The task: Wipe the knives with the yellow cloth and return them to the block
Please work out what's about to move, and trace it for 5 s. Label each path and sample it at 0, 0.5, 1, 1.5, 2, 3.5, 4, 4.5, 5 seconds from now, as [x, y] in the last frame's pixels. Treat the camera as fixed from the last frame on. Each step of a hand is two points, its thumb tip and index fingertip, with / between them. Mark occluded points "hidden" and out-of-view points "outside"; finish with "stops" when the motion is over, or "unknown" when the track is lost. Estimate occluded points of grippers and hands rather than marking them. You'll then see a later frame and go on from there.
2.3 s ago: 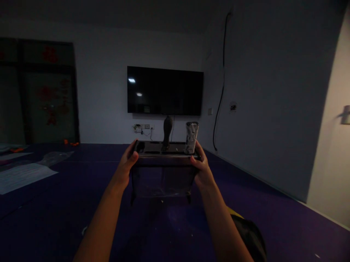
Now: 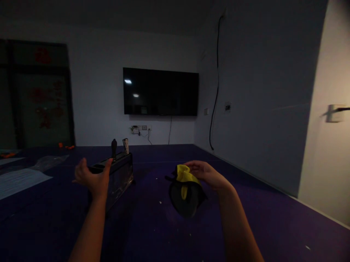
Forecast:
yellow and grey cloth: hidden [173, 199] [153, 209] [169, 232] [184, 227] [195, 229] [183, 219] [176, 228] [165, 224]
steel cleaver: [126, 150] [125, 150] [125, 150] [125, 150] hidden hidden hidden hidden [156, 199]
left hand: [111, 160]/[87, 157] [160, 185]/[161, 159] [162, 166]/[154, 171] [144, 165]/[140, 160] unknown
right hand: [190, 176]/[184, 167] [170, 173]/[165, 164] [162, 179]/[155, 183] [173, 202]/[173, 208] [180, 204]/[175, 211] [177, 202]/[175, 203] [172, 205]/[171, 201] [187, 196]/[184, 200] [168, 218]/[161, 208]

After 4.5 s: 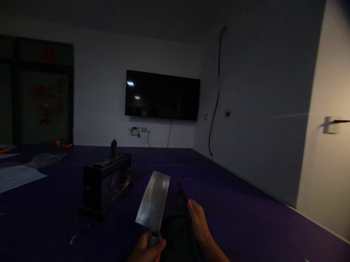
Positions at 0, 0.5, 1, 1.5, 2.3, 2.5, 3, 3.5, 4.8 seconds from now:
yellow and grey cloth: [178, 231] [166, 228] [161, 235] [163, 233] [160, 231] [160, 231] [161, 232] [168, 232] [163, 229]
right hand: [185, 201]/[182, 205] [164, 224]/[158, 213] [162, 231]/[151, 224] [163, 237]/[149, 227] [157, 233]/[146, 228] [156, 233]/[146, 233] [157, 234]/[149, 232] [163, 220]/[154, 217] [151, 253]/[155, 241]

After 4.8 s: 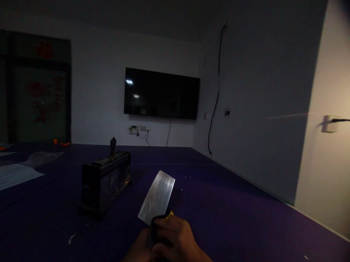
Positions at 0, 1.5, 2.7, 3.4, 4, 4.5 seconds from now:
yellow and grey cloth: [164, 227] [163, 227] [188, 226] [186, 224] [177, 224] [187, 223]
steel cleaver: [157, 202] [156, 202] [164, 210] [164, 210] [163, 209] [166, 212]
left hand: [169, 251]/[166, 243] [164, 251]/[160, 240] outside/[160, 251] outside/[160, 250] stops
right hand: [152, 252]/[156, 240] [163, 235]/[152, 233] [189, 202]/[180, 193] [186, 206]/[176, 197] [177, 219]/[163, 211] [190, 201]/[180, 191]

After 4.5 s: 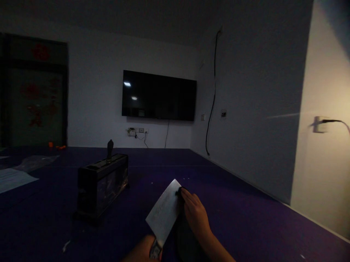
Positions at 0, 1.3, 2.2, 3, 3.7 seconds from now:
yellow and grey cloth: [185, 226] [174, 225] [169, 227] stops
steel cleaver: [164, 215] [162, 213] [162, 208] stops
left hand: outside/[158, 255] outside/[159, 255] [168, 239]/[169, 237] [165, 249]/[166, 247] [170, 261]/[167, 255]
right hand: [188, 203]/[178, 193] [176, 218]/[163, 209] [158, 239]/[149, 234] [169, 223]/[156, 217] [161, 231]/[151, 226]

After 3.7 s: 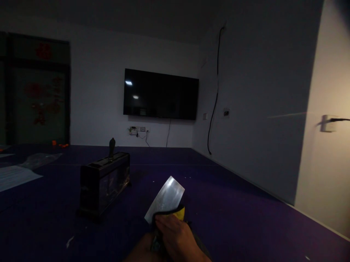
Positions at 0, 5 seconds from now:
steel cleaver: [165, 206] [173, 206]
left hand: [172, 259]/[168, 254] [170, 253]/[171, 246]
right hand: [162, 229]/[152, 224] [168, 221]/[157, 214]

